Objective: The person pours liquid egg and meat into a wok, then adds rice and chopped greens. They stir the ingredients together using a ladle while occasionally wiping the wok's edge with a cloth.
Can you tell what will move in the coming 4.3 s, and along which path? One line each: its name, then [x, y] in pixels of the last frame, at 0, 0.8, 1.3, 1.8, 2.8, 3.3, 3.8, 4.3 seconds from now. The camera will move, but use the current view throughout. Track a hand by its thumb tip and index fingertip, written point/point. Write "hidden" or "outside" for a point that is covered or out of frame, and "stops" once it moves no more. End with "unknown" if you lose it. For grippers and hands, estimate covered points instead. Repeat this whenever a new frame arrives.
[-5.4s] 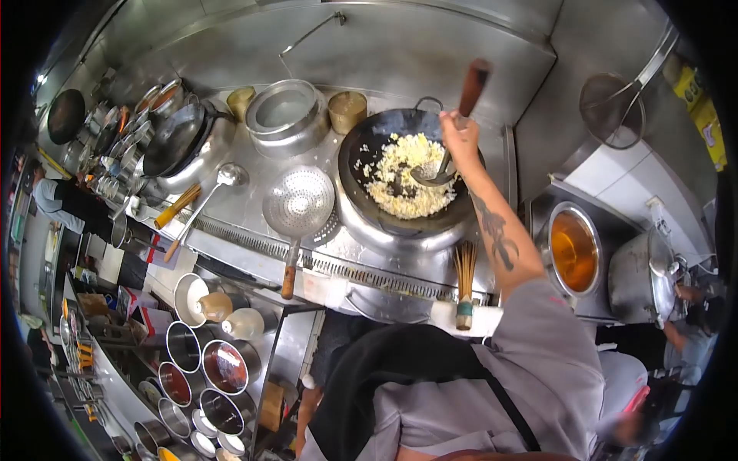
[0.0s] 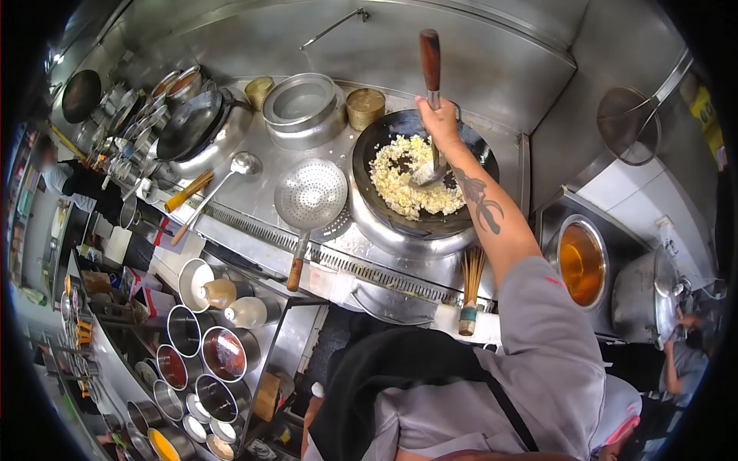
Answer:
steel ladle with wooden handle: [435, 129] [466, 146] [479, 163] [455, 209] [480, 188] [448, 222] [459, 260] [471, 226]
black wok: [423, 173] [423, 173] [423, 173] [423, 173] [423, 173] [423, 173] [416, 204] [430, 192]
white cloth: hidden hidden hidden [307, 344] [376, 253] [395, 226] [398, 265] [403, 250]
right hand: [423, 100]/[428, 114] [457, 122]/[462, 134] [466, 141]/[469, 155] [522, 256]/[495, 222] [487, 241]/[495, 224] [474, 272]/[477, 250] [515, 311]/[510, 284] [512, 277]/[514, 248]

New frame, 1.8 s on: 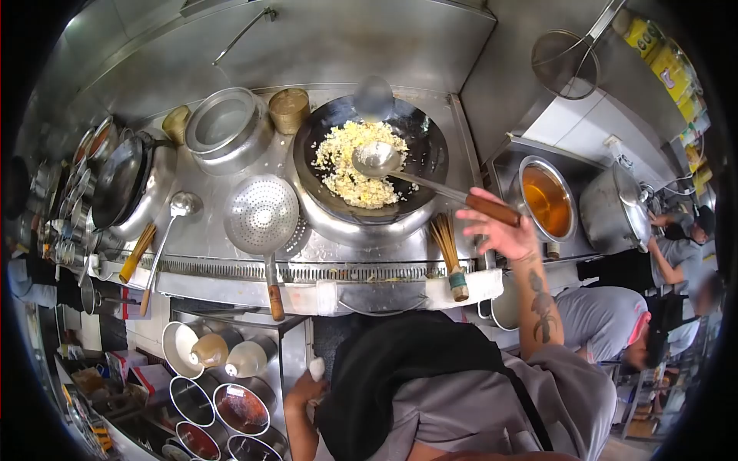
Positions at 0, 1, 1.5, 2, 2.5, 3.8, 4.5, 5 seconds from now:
steel ladle with wooden handle: [429, 186] [435, 158] [416, 201] [445, 234] [446, 198] [433, 190] [440, 186] [431, 193]
black wok: [370, 158] [370, 158] [370, 158] [376, 192] [387, 175] [372, 165] [383, 201] [381, 169]
white cloth: [317, 368] [354, 254] [361, 221] [383, 259] [382, 242] [371, 234] [380, 294] [374, 252]
left hand: [327, 374]/[319, 363] [330, 234]/[360, 239] [364, 204]/[370, 208] [387, 239]/[391, 242] [398, 243]/[399, 247] [378, 226]/[380, 229] [388, 273]/[389, 276] [382, 244]/[383, 247]
right hand: [512, 213]/[470, 188] [457, 206]/[459, 188] [458, 240]/[453, 218] [513, 264]/[499, 241] [501, 234]/[493, 207] [474, 236]/[470, 220] [484, 235]/[482, 213] [471, 233]/[466, 213]

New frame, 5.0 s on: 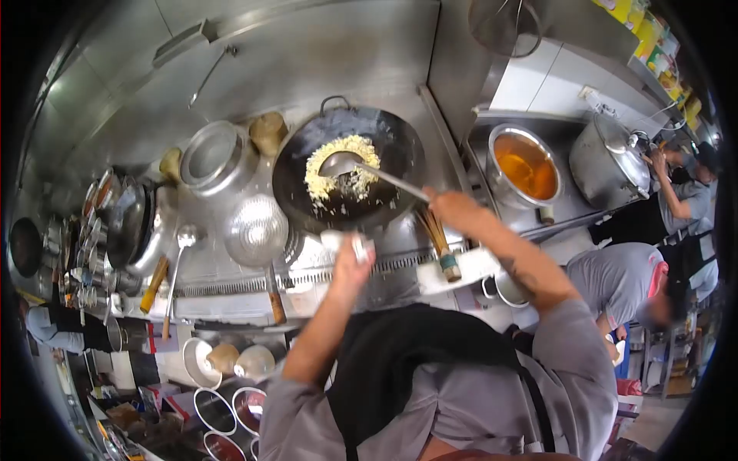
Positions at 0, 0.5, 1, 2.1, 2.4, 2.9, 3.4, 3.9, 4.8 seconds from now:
steel ladle with wooden handle: [390, 180] [397, 152] [397, 178] [390, 177] [407, 181] [371, 187] [390, 212] [393, 181] [389, 148]
black wok: [348, 169] [342, 159] [346, 183] [348, 170] [340, 162] [338, 156] [344, 184] [351, 174] [339, 156]
white cloth: [349, 244] [343, 218] [355, 249] [346, 241] [332, 224] [337, 217] [345, 243] [344, 242] [335, 217]
left hand: [355, 236]/[357, 238] [350, 208]/[350, 209] [359, 229]/[361, 230] [353, 235]/[354, 239] [338, 214]/[340, 216] [344, 206]/[344, 208] [352, 227]/[353, 230] [354, 234]/[353, 236] [339, 205]/[341, 209]
right hand: [437, 210]/[429, 192] [423, 185]/[424, 175] [440, 209]/[436, 194] [438, 206]/[430, 190] [458, 203]/[453, 190] [410, 212]/[403, 195] [455, 235]/[439, 214] [454, 208]/[446, 188] [412, 183]/[416, 168]

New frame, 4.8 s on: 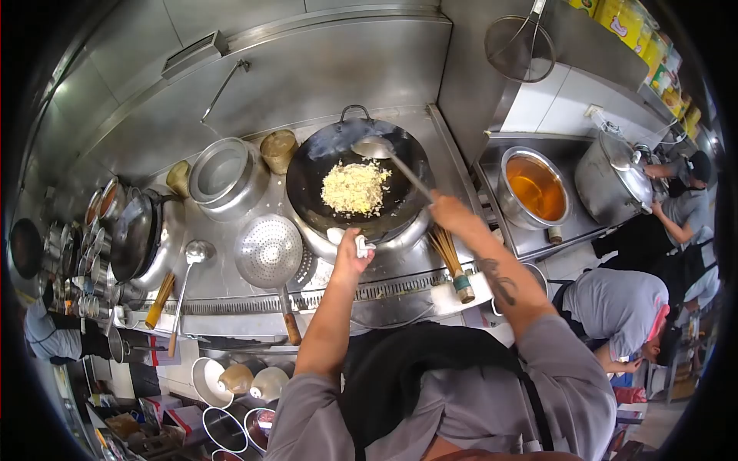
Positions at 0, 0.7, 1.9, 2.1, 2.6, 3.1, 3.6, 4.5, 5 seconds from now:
steel ladle with wooden handle: [408, 173] [406, 222] [419, 181] [417, 183] [416, 170] [415, 204] [413, 240] [419, 216] [382, 203]
black wok: [359, 180] [366, 197] [368, 202] [360, 182] [358, 182] [359, 188] [365, 219] [367, 205] [358, 179]
white cloth: [353, 241] [355, 252] [365, 281] [354, 243] [353, 242] [356, 246] [367, 270] [366, 283] [356, 241]
left hand: [357, 229]/[359, 233] [362, 247]/[365, 250] [369, 270]/[370, 273] [358, 231]/[360, 234] [358, 229]/[358, 232] [364, 239]/[364, 239] [376, 255]/[376, 258] [373, 270]/[374, 272] [363, 230]/[363, 233]
right hand: [430, 208]/[433, 193] [464, 249]/[457, 234] [471, 233]/[469, 209] [473, 236]/[470, 213] [444, 208]/[445, 194] [458, 238]/[456, 228] [478, 263]/[464, 247] [468, 240]/[466, 227] [416, 232]/[416, 227]

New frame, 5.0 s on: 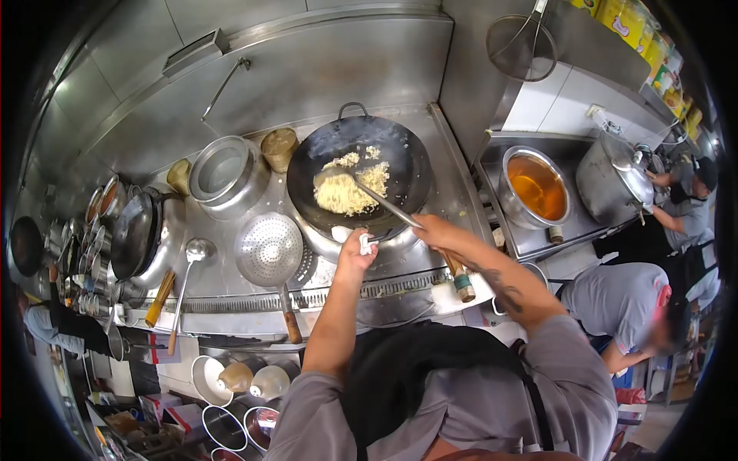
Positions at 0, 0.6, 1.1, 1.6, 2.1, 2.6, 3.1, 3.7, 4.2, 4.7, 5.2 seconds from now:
steel ladle with wooden handle: [383, 202] [413, 244] [411, 218] [419, 194] [385, 196] [384, 210] [376, 204] [412, 243] [414, 218] [420, 207] [381, 190]
black wok: [359, 177] [366, 206] [368, 196] [366, 207] [355, 178] [354, 178] [355, 180] [365, 214] [366, 199] [367, 206] [359, 178]
white cloth: [356, 240] [368, 272] [361, 256] [370, 291] [358, 240] [359, 240] [359, 241] [374, 281] [364, 255] [372, 285] [359, 241]
left hand: [363, 228]/[364, 231] [376, 253]/[377, 256] [368, 252]/[369, 256] [374, 271]/[376, 274] [363, 227]/[363, 230] [366, 228]/[366, 231] [364, 228]/[366, 230] [379, 260]/[381, 263] [371, 249]/[372, 253] [378, 269]/[378, 271] [366, 228]/[368, 230]
right hand: [416, 230]/[417, 225] [478, 260]/[467, 242] [471, 247]/[462, 226] [468, 234]/[466, 215] [415, 229]/[410, 226] [418, 232]/[413, 230] [415, 231]/[413, 221] [480, 261]/[467, 240] [484, 244]/[476, 227] [477, 229]/[475, 219] [412, 215]/[412, 204]

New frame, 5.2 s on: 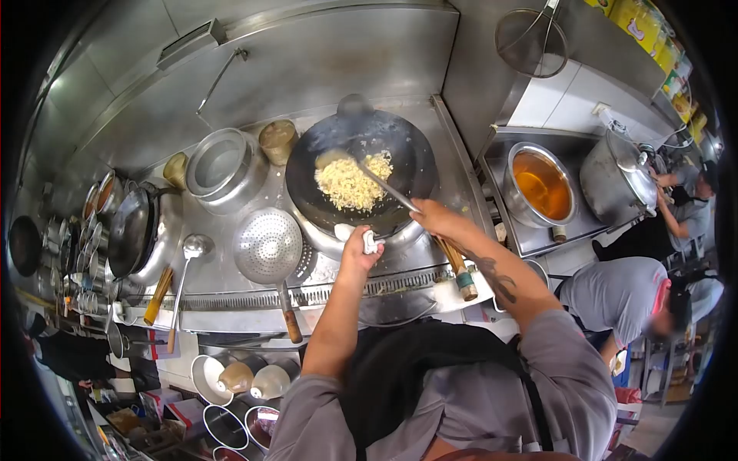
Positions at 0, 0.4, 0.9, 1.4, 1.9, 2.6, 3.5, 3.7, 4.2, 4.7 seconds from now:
steel ladle with wooden handle: [384, 187] [416, 193] [414, 198] [426, 219] [425, 134] [382, 187] [419, 212] [407, 195] [419, 192] [396, 178]
black wok: [361, 174] [366, 208] [372, 192] [367, 195] [360, 174] [357, 174] [369, 194] [371, 213] [369, 200] [359, 176]
white cloth: [361, 239] [373, 274] [372, 274] [364, 254] [356, 240] [357, 239] [370, 262] [373, 295] [372, 286] [356, 239]
left hand: [368, 226]/[370, 228] [378, 251]/[381, 254] [378, 267]/[380, 270] [373, 245]/[375, 246] [364, 229]/[364, 231] [365, 226]/[365, 229] [378, 259]/[377, 261] [379, 279]/[379, 282] [378, 275]/[380, 279] [364, 228]/[364, 230]
right hand: [416, 213]/[416, 201] [466, 226]/[465, 214] [466, 236]/[460, 218] [479, 248]/[471, 231] [471, 209]/[452, 192] [403, 214]/[404, 216] [471, 243]/[464, 229] [471, 234]/[466, 215] [469, 239]/[469, 220] [427, 213]/[412, 212]

